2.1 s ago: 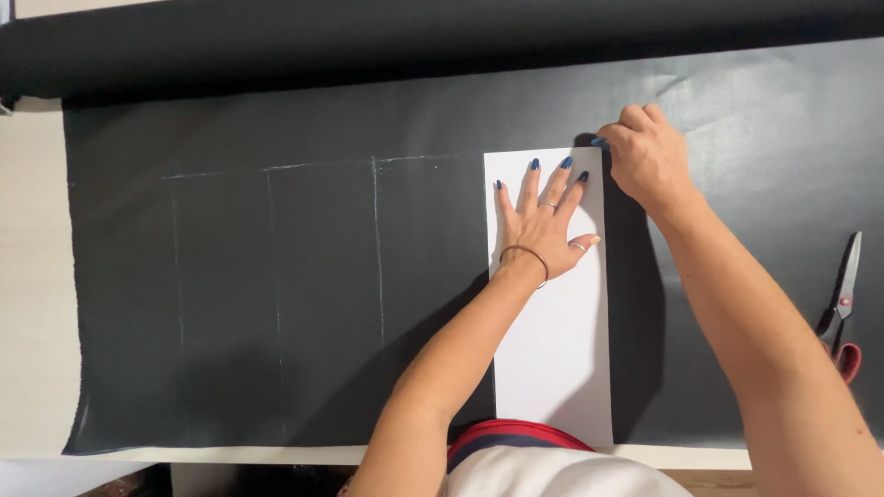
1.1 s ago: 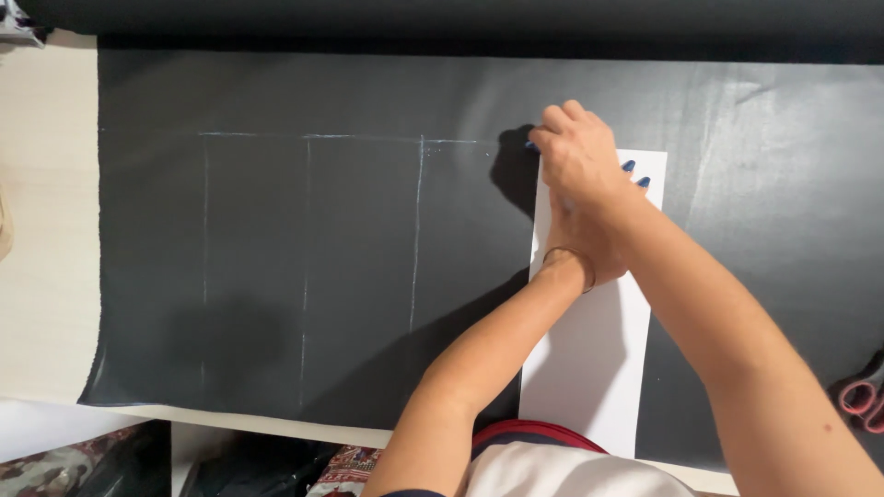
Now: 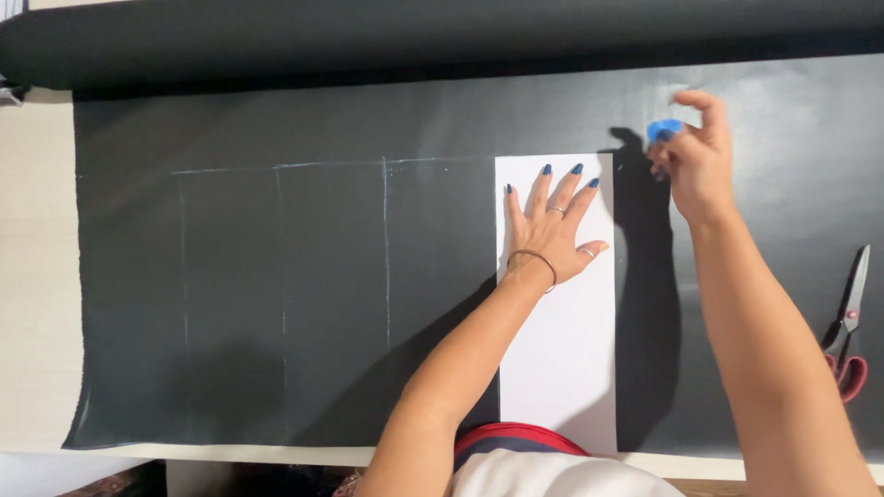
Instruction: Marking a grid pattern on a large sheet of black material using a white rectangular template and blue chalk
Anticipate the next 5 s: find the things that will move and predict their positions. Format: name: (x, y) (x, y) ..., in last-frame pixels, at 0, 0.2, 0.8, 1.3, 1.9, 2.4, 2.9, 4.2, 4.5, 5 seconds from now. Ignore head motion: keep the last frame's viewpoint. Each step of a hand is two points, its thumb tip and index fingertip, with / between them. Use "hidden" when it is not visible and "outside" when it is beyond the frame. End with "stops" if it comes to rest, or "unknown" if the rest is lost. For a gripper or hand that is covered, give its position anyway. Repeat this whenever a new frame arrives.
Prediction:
blue tailor's chalk: (664, 130) (626, 138) hidden hidden (641, 202) (625, 152) (632, 222) (642, 315) (636, 265) (628, 374)
left hand: (602, 241)/(589, 187) (600, 241)/(592, 187) (599, 246)/(583, 202) (588, 245)/(577, 200) (624, 251)/(612, 186) (621, 249)/(609, 192) (612, 261)/(615, 190) (626, 333)/(617, 250) (635, 400)/(619, 309) (623, 394)/(619, 308)
right hand: (666, 141)/(675, 104) (632, 149)/(621, 127) (589, 143)/(587, 154) (487, 148)/(489, 157) (641, 207)/(645, 190) (626, 159)/(626, 147) (633, 228)/(631, 213) (645, 322)/(641, 305) (637, 273)/(638, 260) (636, 382)/(634, 368)

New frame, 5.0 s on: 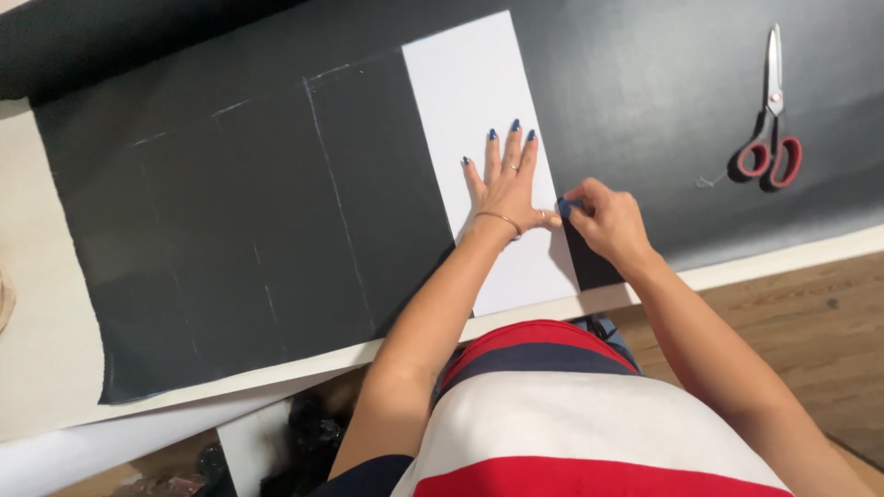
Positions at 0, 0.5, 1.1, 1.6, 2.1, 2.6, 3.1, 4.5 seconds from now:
blue tailor's chalk: (565, 207) (573, 212) (591, 297) (611, 298) (454, 334) (439, 326) (460, 330) (883, 137)
white rectangular template: (492, 163) (492, 163) (492, 163) (492, 163) (492, 163) (492, 163) (493, 172) (601, 118)
red-handled scissors: (773, 110) (773, 110) (773, 110) (773, 110) (773, 110) (773, 110) (773, 110) outside
left hand: (558, 220)/(533, 138) (574, 268)/(555, 194) (573, 282)/(557, 209) (486, 313)/(446, 273) (190, 349)/(133, 353) (230, 337)/(194, 318) (423, 318)/(405, 282) (662, 216)/(617, 161)
right hand: (573, 212)/(569, 200) (577, 218)/(575, 203) (598, 309)/(593, 292) (611, 303)/(610, 283) (465, 336)/(454, 332) (451, 330)/(444, 322) (466, 337)/(463, 328) outside

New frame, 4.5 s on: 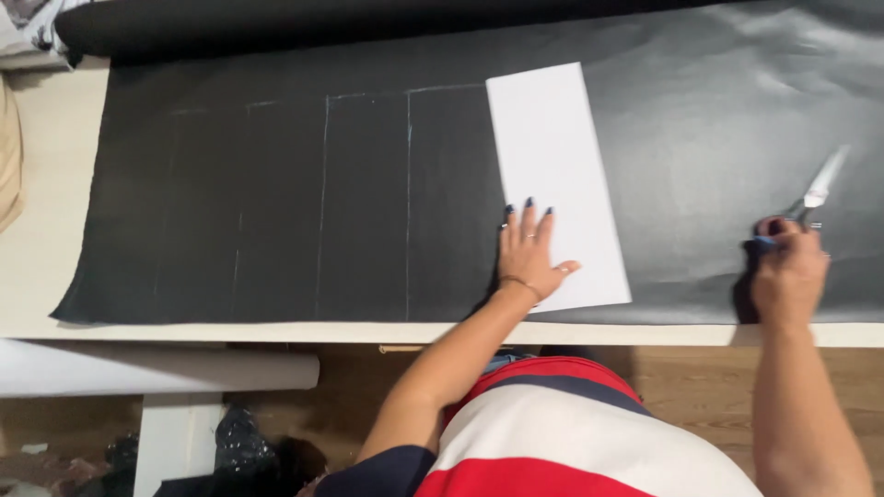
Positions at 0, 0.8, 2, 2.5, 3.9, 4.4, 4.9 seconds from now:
blue tailor's chalk: (764, 242) (604, 249) (585, 246) (584, 245) (583, 249) (637, 267) (635, 274)
red-handled scissors: (811, 204) (806, 239) stops
left hand: (577, 263)/(549, 210) (531, 285)/(522, 250) (513, 255)/(506, 212) stops
right hand: (780, 253)/(776, 235) (610, 255)/(609, 246) (590, 248)/(592, 243) (589, 248)/(592, 244) (592, 255)/(591, 248) (641, 268)/(640, 259) (638, 276)/(642, 271)

